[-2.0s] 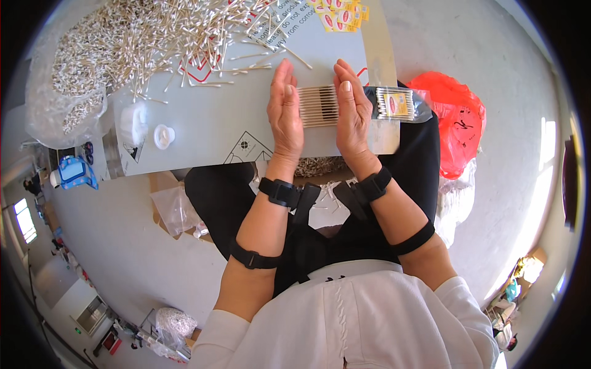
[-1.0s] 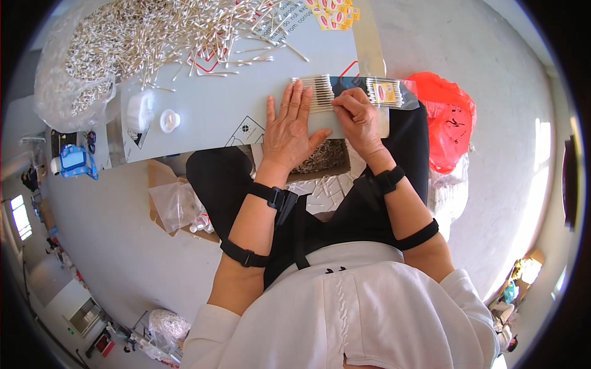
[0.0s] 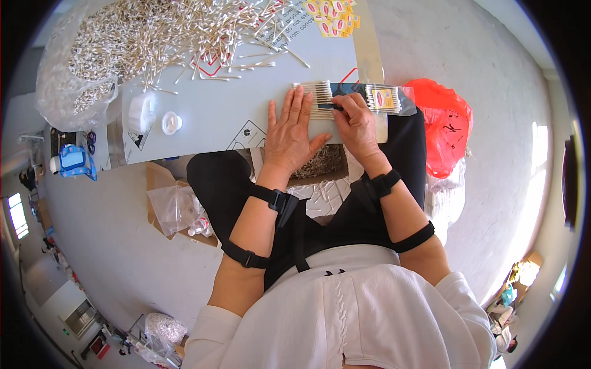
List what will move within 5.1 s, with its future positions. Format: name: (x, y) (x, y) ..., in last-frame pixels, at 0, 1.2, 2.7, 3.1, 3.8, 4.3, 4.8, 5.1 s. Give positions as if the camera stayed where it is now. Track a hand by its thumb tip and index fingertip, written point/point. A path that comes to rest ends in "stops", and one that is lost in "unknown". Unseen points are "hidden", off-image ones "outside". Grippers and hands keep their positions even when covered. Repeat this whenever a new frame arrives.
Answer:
row of cotton swabs: (314, 100) (315, 102) (316, 107) (317, 105) (344, 97) (349, 97) (354, 97) (357, 97)
right hand: (336, 112)/(334, 101) (333, 106)/(332, 100) (334, 87)/(333, 76) (327, 123)/(320, 98) (371, 105)/(382, 77) unknown

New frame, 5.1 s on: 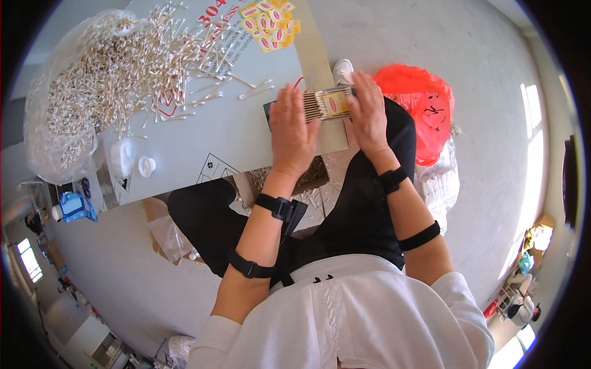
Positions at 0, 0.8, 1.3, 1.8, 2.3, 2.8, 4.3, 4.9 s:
row of cotton swabs: (312, 105) (331, 105) (335, 103) hidden hidden hidden hidden hidden
row of cotton swabs: hidden hidden hidden hidden hidden hidden (267, 118) (255, 121)
left hand: (318, 119)/(296, 87) (311, 90)/(303, 71) (258, 104)/(255, 94) (210, 102)/(204, 93) (254, 104)/(249, 103) (250, 78)/(249, 76) (266, 134)/(255, 106) (237, 117)/(235, 115)
right hand: (344, 98)/(354, 74) (353, 83)/(340, 78) (358, 85)/(362, 77) (271, 108)/(271, 104) (275, 121)/(277, 119) (275, 123)/(276, 121) (288, 104)/(285, 87) (272, 114)/(271, 111)

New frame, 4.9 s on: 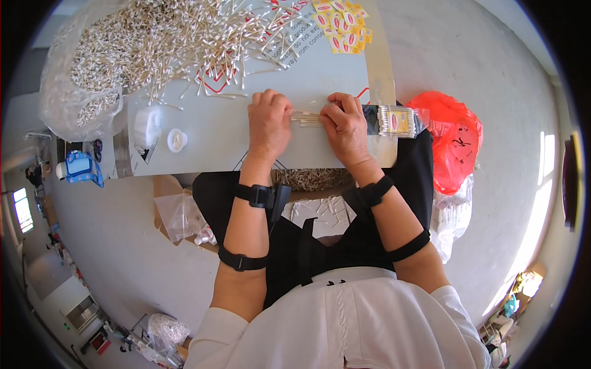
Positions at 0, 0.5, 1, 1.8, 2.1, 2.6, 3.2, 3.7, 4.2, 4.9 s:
row of cotton swabs: (308, 119) (320, 121) (318, 121) (318, 121) (318, 121) (318, 121) (318, 121) (320, 117) (324, 114) (319, 117)
left hand: (288, 111)/(288, 108) (305, 99)/(306, 86) (265, 71)/(264, 58) (260, 80)/(262, 73) (289, 69)/(283, 62) (296, 93)/(293, 88) (274, 90)/(270, 88) (314, 103)/(311, 86) (328, 124)/(317, 88) (304, 121)/(300, 102)
right hand: (326, 116)/(327, 113) (338, 102)/(335, 87) (342, 104)/(341, 93) unknown

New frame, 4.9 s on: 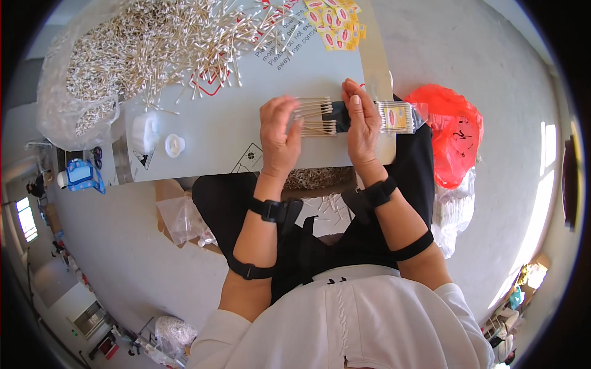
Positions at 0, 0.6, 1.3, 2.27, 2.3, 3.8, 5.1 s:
single cotton swab: hidden hidden hidden hidden hidden (307, 124) (318, 137)
left hand: (301, 120)/(297, 101) (308, 130)/(308, 127) (291, 96)/(279, 76) (283, 100)/(284, 85) (283, 103)/(283, 89) (300, 126)/(299, 120) (321, 143)/(320, 144)
right hand: (356, 95)/(347, 82) (352, 98)/(346, 88) (343, 94)/(338, 80) (340, 97)/(337, 87) (338, 100)/(337, 91) (318, 130)/(323, 130) (323, 128)/(321, 133)

